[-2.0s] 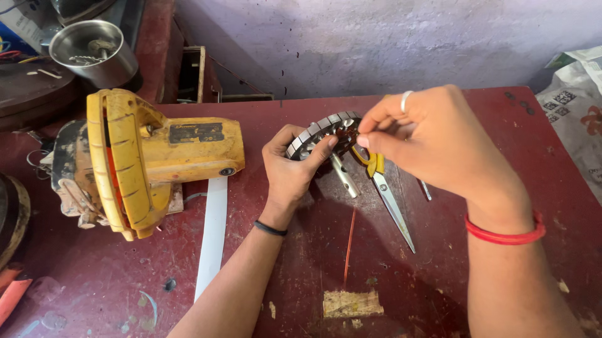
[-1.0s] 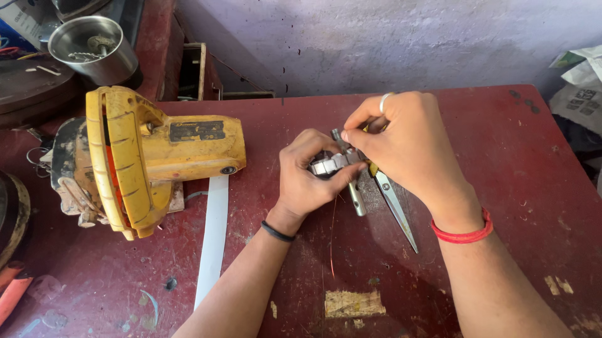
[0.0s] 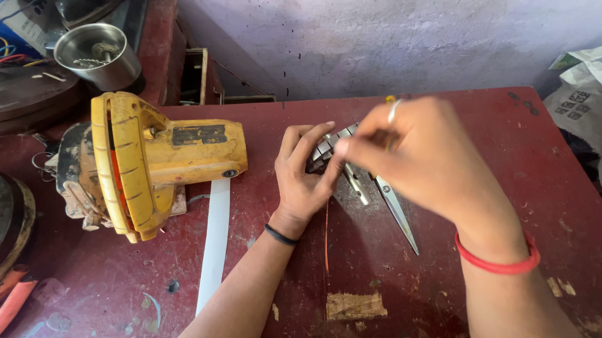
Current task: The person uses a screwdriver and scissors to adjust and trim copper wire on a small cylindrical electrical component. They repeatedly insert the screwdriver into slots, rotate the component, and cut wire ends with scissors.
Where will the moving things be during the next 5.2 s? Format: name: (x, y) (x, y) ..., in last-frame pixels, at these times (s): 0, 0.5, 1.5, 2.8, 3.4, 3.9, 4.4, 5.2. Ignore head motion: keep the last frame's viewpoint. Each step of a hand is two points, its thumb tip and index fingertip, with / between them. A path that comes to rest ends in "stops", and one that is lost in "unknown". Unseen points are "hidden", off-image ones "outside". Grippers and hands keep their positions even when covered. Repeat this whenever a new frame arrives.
round motor stator with shaft: (333, 147) (336, 143) (331, 143) (329, 142) stops
thin copper wire strand: (327, 221) (348, 230) (341, 225) (341, 234) (331, 235) (326, 236) (324, 238) hidden
left hand: (346, 150)/(332, 122) (345, 148)/(327, 127) (341, 147)/(327, 124) (325, 155)/(323, 134) (336, 141)/(327, 123) (336, 142)/(327, 126) (332, 138)/(323, 120) (328, 137)/(320, 125)
right hand: (348, 150)/(352, 150) (356, 167)/(358, 167) (347, 142)/(343, 135) (343, 153)/(348, 146) (351, 148)/(351, 150) (348, 134)/(346, 142) (338, 160)/(341, 159) (288, 327)/(295, 320)

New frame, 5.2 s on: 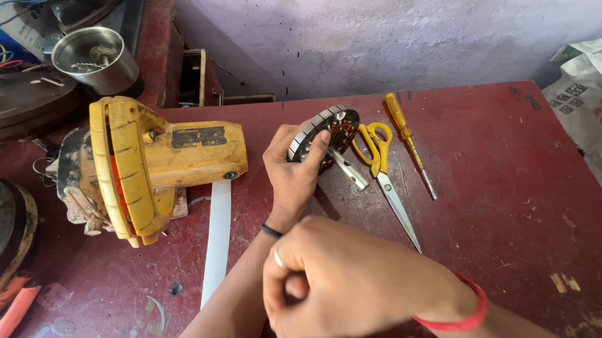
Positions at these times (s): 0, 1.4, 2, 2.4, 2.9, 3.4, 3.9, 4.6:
round motor stator with shaft: (325, 136) (320, 135) (324, 140) (325, 142) (325, 141) (326, 146) (333, 148) (338, 151)
thin copper wire strand: hidden (370, 218) (346, 232) (345, 233) (349, 233) (351, 230) (348, 223) (334, 227)
left hand: (326, 135)/(318, 123) (308, 131)/(305, 122) (309, 134)/(311, 126) (307, 135)/(303, 119) (306, 133)/(305, 112) (327, 142)/(308, 118) (335, 144)/(318, 120) (348, 150)/(338, 121)
right hand: (288, 327)/(295, 319) (372, 134)/(362, 124) (352, 133)/(349, 124) (354, 132)/(351, 124) (356, 130)/(351, 122) (349, 127)/(342, 119) (353, 105)/(349, 100) (349, 111)/(337, 106)

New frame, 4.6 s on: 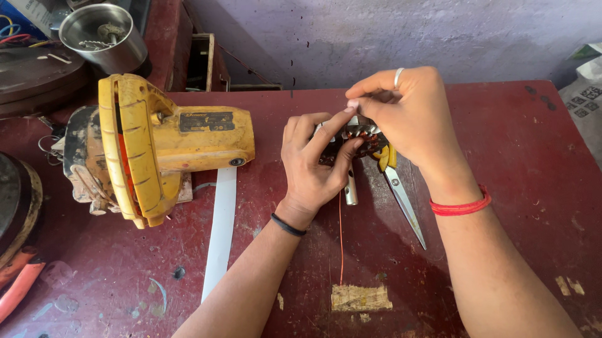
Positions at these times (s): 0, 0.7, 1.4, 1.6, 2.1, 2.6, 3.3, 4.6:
round motor stator with shaft: (348, 139) (346, 137) (337, 134) (336, 134) (341, 131) (343, 132) (337, 127) (335, 133)
thin copper wire strand: (340, 216) (349, 225) (351, 220) (354, 225) (354, 250) (332, 203) (326, 223) (325, 230)
yellow-handled screwdriver: (440, 182) (440, 182) (440, 182) (440, 182) (440, 182) (440, 182) (416, 109) (411, 100)
left hand: (358, 139)/(351, 108) (347, 149)/(343, 105) (342, 141)/(333, 114) (344, 139)/(331, 118) (344, 137)/(337, 121) (345, 136)/(334, 114) (340, 129)/(328, 111) (346, 133)/(336, 121)
right hand: (361, 99)/(349, 94) (346, 160)/(352, 162) (347, 144)/(356, 141) (352, 141)/(355, 139) (358, 170)/(354, 171) (314, 304)/(330, 301) (414, 120)/(412, 125) (371, 112)/(363, 115)

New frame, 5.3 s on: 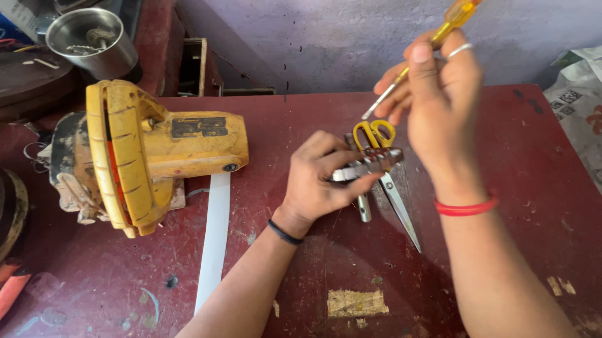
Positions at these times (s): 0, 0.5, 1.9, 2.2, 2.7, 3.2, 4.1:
round motor stator with shaft: (365, 166) (373, 176) (330, 140) (326, 148) (321, 143) (337, 136) (334, 145)
thin copper wire strand: hidden hidden (314, 215) (307, 220) (309, 215) (284, 234) (337, 203)
yellow-handled screwdriver: (428, 47) (411, 80) (432, 129) (411, 146) (404, 149) stops
left hand: (377, 177)/(361, 157) (382, 186)/(367, 168) (317, 140)/(317, 133) (307, 133)/(308, 141) (291, 125)/(312, 130) (332, 132)/(317, 149) (323, 126)/(315, 146)
right hand: (420, 43)/(411, 59) (393, 121)/(392, 118) (432, 158)/(447, 165) (419, 167)/(432, 168) (338, 149)/(319, 140) (311, 194)/(329, 205) (416, 107)/(409, 88)

